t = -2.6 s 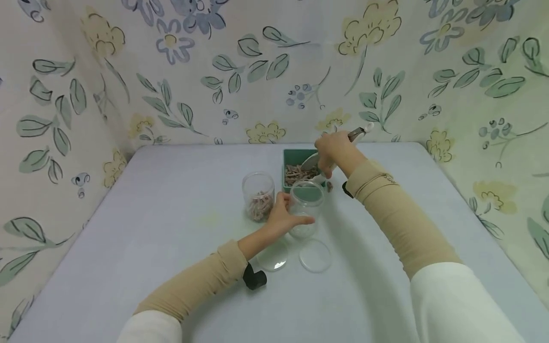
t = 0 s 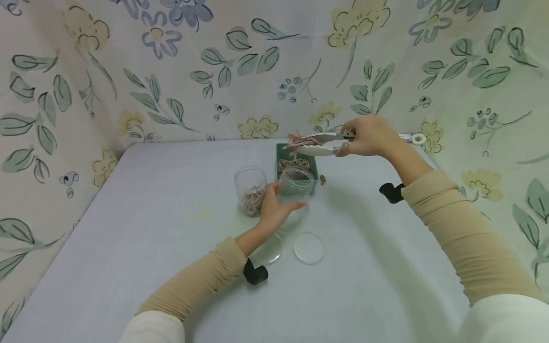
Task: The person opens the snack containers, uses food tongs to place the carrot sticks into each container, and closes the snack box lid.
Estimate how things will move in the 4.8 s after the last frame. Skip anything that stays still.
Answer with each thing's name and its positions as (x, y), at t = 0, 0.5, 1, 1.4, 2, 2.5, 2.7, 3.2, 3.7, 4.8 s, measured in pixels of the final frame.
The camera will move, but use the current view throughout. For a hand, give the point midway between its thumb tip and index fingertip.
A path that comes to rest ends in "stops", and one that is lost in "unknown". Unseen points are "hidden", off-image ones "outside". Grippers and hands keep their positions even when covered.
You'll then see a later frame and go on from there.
white-tipped metal food tongs: (350, 142) (367, 151) (340, 161) (355, 126) (317, 149) (321, 158) (322, 162) (330, 154) (360, 150) (325, 145)
bunch of carrot sticks: (299, 143) (309, 166) (295, 200) (291, 211) (292, 202) (293, 204) (292, 205) (292, 204) hidden hidden
left hand: (292, 192) (293, 194) (298, 200) (293, 202) (297, 201) (296, 201) (295, 200) (293, 199) (292, 202) (293, 204)
right hand: (342, 147) (351, 159) (331, 176) (335, 139) (305, 156) (309, 163) (309, 164) (318, 162) (345, 163) (319, 156)

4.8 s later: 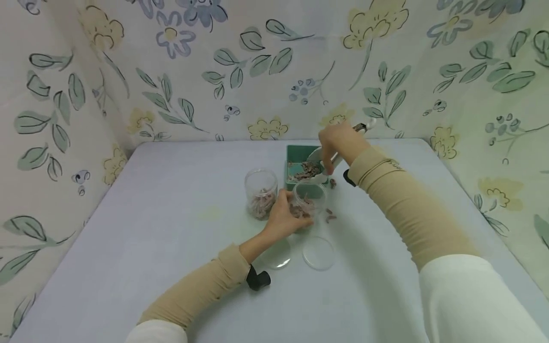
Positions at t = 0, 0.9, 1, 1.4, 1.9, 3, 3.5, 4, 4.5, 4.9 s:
white-tipped metal food tongs: (338, 149) (348, 156) (354, 153) (367, 152) (368, 165) (388, 146) (366, 187) (357, 196) stops
bunch of carrot sticks: hidden (305, 165) (307, 160) (304, 151) (307, 185) hidden hidden hidden hidden hidden
right hand: (331, 160) (339, 163) (343, 162) (355, 159) (353, 180) (376, 143) (365, 176) (355, 185) (353, 196) (359, 184)

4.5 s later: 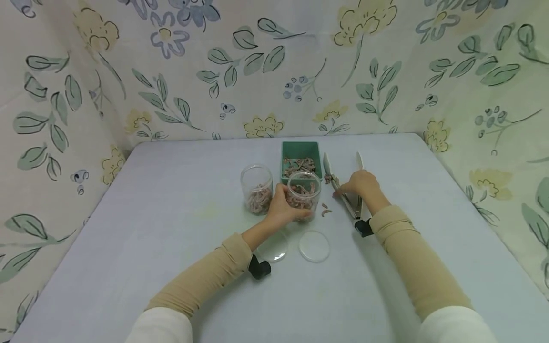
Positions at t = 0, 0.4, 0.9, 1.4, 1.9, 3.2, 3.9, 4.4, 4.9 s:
clear plastic jar: (257, 189) (257, 189) (257, 189) (257, 189) (257, 190) (271, 205) (274, 212) (271, 196) (276, 207)
clear round plastic lid: (272, 247) (272, 247) (272, 247) (272, 247) (272, 248) (283, 195) (287, 201) (285, 187) (288, 193)
left hand: (301, 201) (303, 200) (297, 202) (250, 221) (248, 191) (269, 209) (276, 214) (271, 199) (278, 210)
right hand: (347, 190) (352, 179) (352, 160) (311, 196) (268, 243) (282, 196) (285, 201) (284, 182) (284, 191)

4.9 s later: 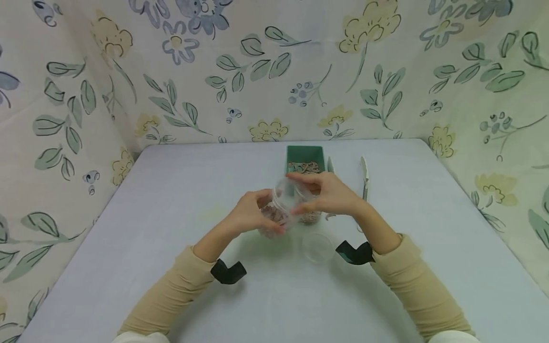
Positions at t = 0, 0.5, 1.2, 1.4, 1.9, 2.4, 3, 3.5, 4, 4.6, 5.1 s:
clear plastic jar: (281, 209) (282, 215) (280, 207) (279, 203) (280, 207) (279, 206) (272, 201) (270, 201) stops
clear round plastic lid: (293, 195) (294, 203) (290, 197) (288, 191) (290, 197) (289, 197) (273, 187) (269, 188) stops
left hand: (283, 211) (285, 217) (282, 212) (281, 207) (282, 211) (280, 210) (275, 202) (272, 204) (268, 204) (259, 187) (285, 198)
right hand: (289, 193) (291, 199) (288, 195) (287, 187) (286, 194) (286, 197) (267, 187) (262, 189) (294, 216) (316, 251) (325, 245)

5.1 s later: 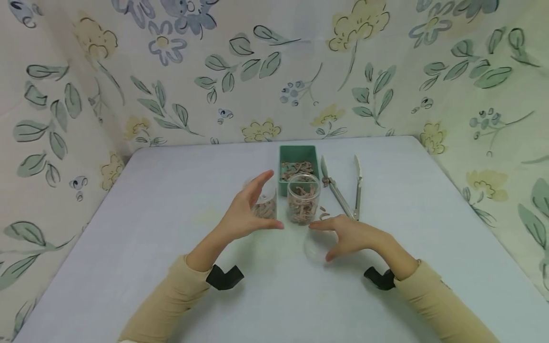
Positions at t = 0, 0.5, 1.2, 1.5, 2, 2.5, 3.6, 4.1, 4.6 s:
clear plastic jar: (303, 199) (303, 199) (301, 200) (307, 203) (310, 219) (305, 212) (307, 216) (311, 211) (312, 210)
clear round plastic lid: (320, 245) (343, 192) (311, 181) (317, 185) (322, 201) (316, 196) (318, 198) (320, 194) (321, 193)
left hand: (277, 199) (294, 222) (301, 202) (306, 204) (310, 223) (305, 217) (309, 219) (313, 215) (314, 211)
right hand: (318, 245) (341, 191) (309, 181) (316, 184) (321, 201) (316, 195) (314, 190) (313, 191) (316, 188)

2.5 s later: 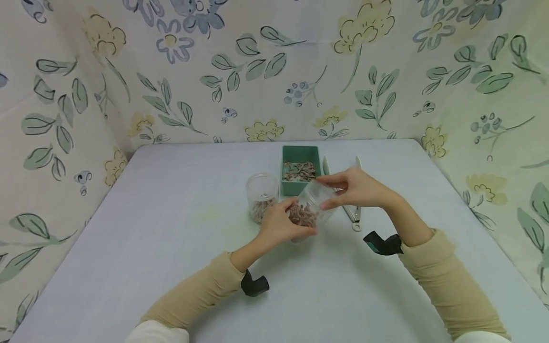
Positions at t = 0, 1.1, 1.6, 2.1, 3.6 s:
clear plastic jar: (309, 211) (311, 214) (315, 209) (316, 209) (307, 194)
clear round plastic lid: (320, 195) (322, 197) (324, 193) (324, 193) (311, 182)
left hand: (308, 216) (312, 218) (316, 214) (317, 210) (310, 198)
right hand: (320, 194) (318, 189) (317, 190) (320, 187) (305, 181)

